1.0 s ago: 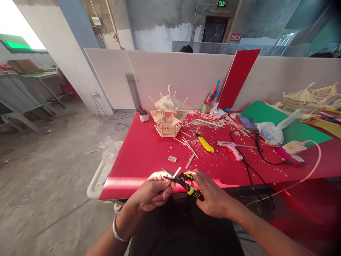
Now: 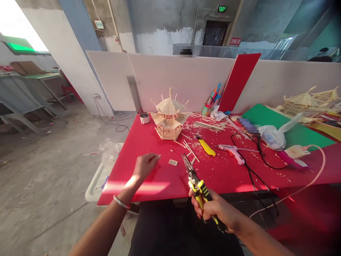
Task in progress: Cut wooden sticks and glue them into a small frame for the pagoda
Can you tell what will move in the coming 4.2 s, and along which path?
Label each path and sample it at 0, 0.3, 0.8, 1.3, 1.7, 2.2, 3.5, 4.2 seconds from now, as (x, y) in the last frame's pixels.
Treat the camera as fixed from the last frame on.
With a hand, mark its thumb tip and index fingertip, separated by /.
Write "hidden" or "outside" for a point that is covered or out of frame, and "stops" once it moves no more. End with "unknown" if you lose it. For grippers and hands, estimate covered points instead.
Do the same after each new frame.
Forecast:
black and yellow pliers: (198, 188) (192, 190) (203, 184) (204, 186) (214, 189) (224, 177) (205, 183) (204, 183)
thin wooden stick: (157, 157) (151, 151) stops
short wooden stick piece: hidden hidden (178, 170) (182, 174) (190, 176) (194, 170) hidden (187, 177)
left hand: (160, 157)/(158, 164) (167, 157)/(166, 145) (179, 172)/(180, 170) (184, 176)/(181, 184) (192, 177)/(189, 188) (197, 174)/(193, 176) unknown
right hand: (207, 219)/(191, 199) (212, 230)/(185, 208) (211, 217)/(196, 190) (211, 208)/(200, 180) (218, 211)/(205, 190) (223, 193)/(218, 177) (208, 201)/(203, 175) (207, 200)/(201, 180)

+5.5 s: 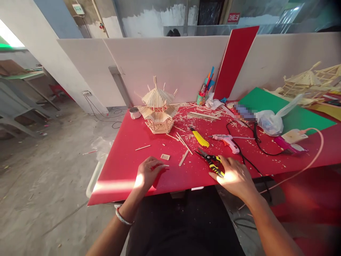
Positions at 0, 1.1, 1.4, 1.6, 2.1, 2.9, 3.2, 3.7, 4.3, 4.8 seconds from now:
black and yellow pliers: (212, 162) (205, 157) stops
pink hot glue gun: (226, 140) (235, 134) (226, 141) (208, 139) (193, 136) (183, 141) (182, 141) (175, 146) (173, 147) (172, 148)
right hand: (213, 171)/(219, 157) (233, 144)/(233, 145) (226, 154)/(226, 150) (209, 152)/(211, 147) (197, 147)/(197, 145) (189, 149)/(191, 150) (188, 150)/(191, 147) (181, 153)/(183, 151) (177, 155)/(182, 150) (179, 155)/(179, 151)

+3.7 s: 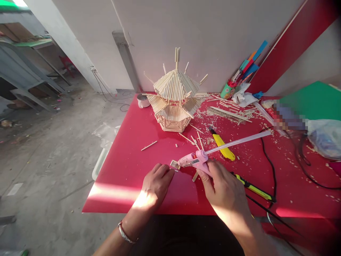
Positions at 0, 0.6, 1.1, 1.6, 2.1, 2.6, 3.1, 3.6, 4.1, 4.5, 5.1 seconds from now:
pink hot glue gun: (194, 160) (191, 158) (188, 159) (187, 159) (187, 159) (187, 159) (188, 160) (194, 163) (190, 160) (189, 160) (195, 164)
right hand: (202, 170)/(203, 165) (193, 167)/(199, 160) (195, 167)/(196, 160) (197, 167)/(196, 161) (198, 167)/(195, 161) (198, 167)/(195, 163) (198, 167)/(196, 162) (205, 170)/(202, 166) (201, 168)/(198, 165) (201, 167)/(197, 162) (206, 172)/(202, 164)

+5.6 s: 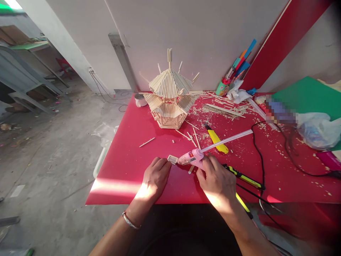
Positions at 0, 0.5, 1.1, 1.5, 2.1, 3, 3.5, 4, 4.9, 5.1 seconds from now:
left hand: (169, 166)/(173, 169) (170, 165)/(173, 168) (170, 166)/(173, 169) (166, 163)/(167, 166) (168, 162)/(168, 165) (168, 163)/(168, 157) stops

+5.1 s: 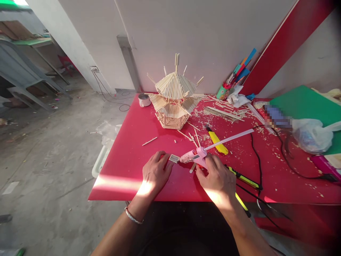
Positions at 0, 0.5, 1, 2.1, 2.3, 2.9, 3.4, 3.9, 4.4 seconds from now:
pink hot glue gun: (196, 156) (198, 154) (192, 151) (187, 150) (187, 150) (188, 150) (187, 152) stops
right hand: (201, 164)/(203, 157) (202, 161)/(205, 157) (198, 159)/(199, 155) (192, 157)/(193, 154) (193, 157)/(194, 152) (193, 157)/(194, 153) (193, 159)/(194, 154) stops

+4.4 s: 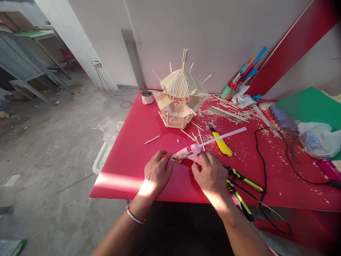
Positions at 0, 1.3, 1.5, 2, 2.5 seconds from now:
pink hot glue gun: (189, 152) (189, 152) (192, 152) (193, 152) (198, 154)
right hand: (199, 161)/(196, 154) (198, 160)/(196, 153) (200, 159)/(199, 152) (202, 159)/(201, 152) (206, 161)/(205, 156)

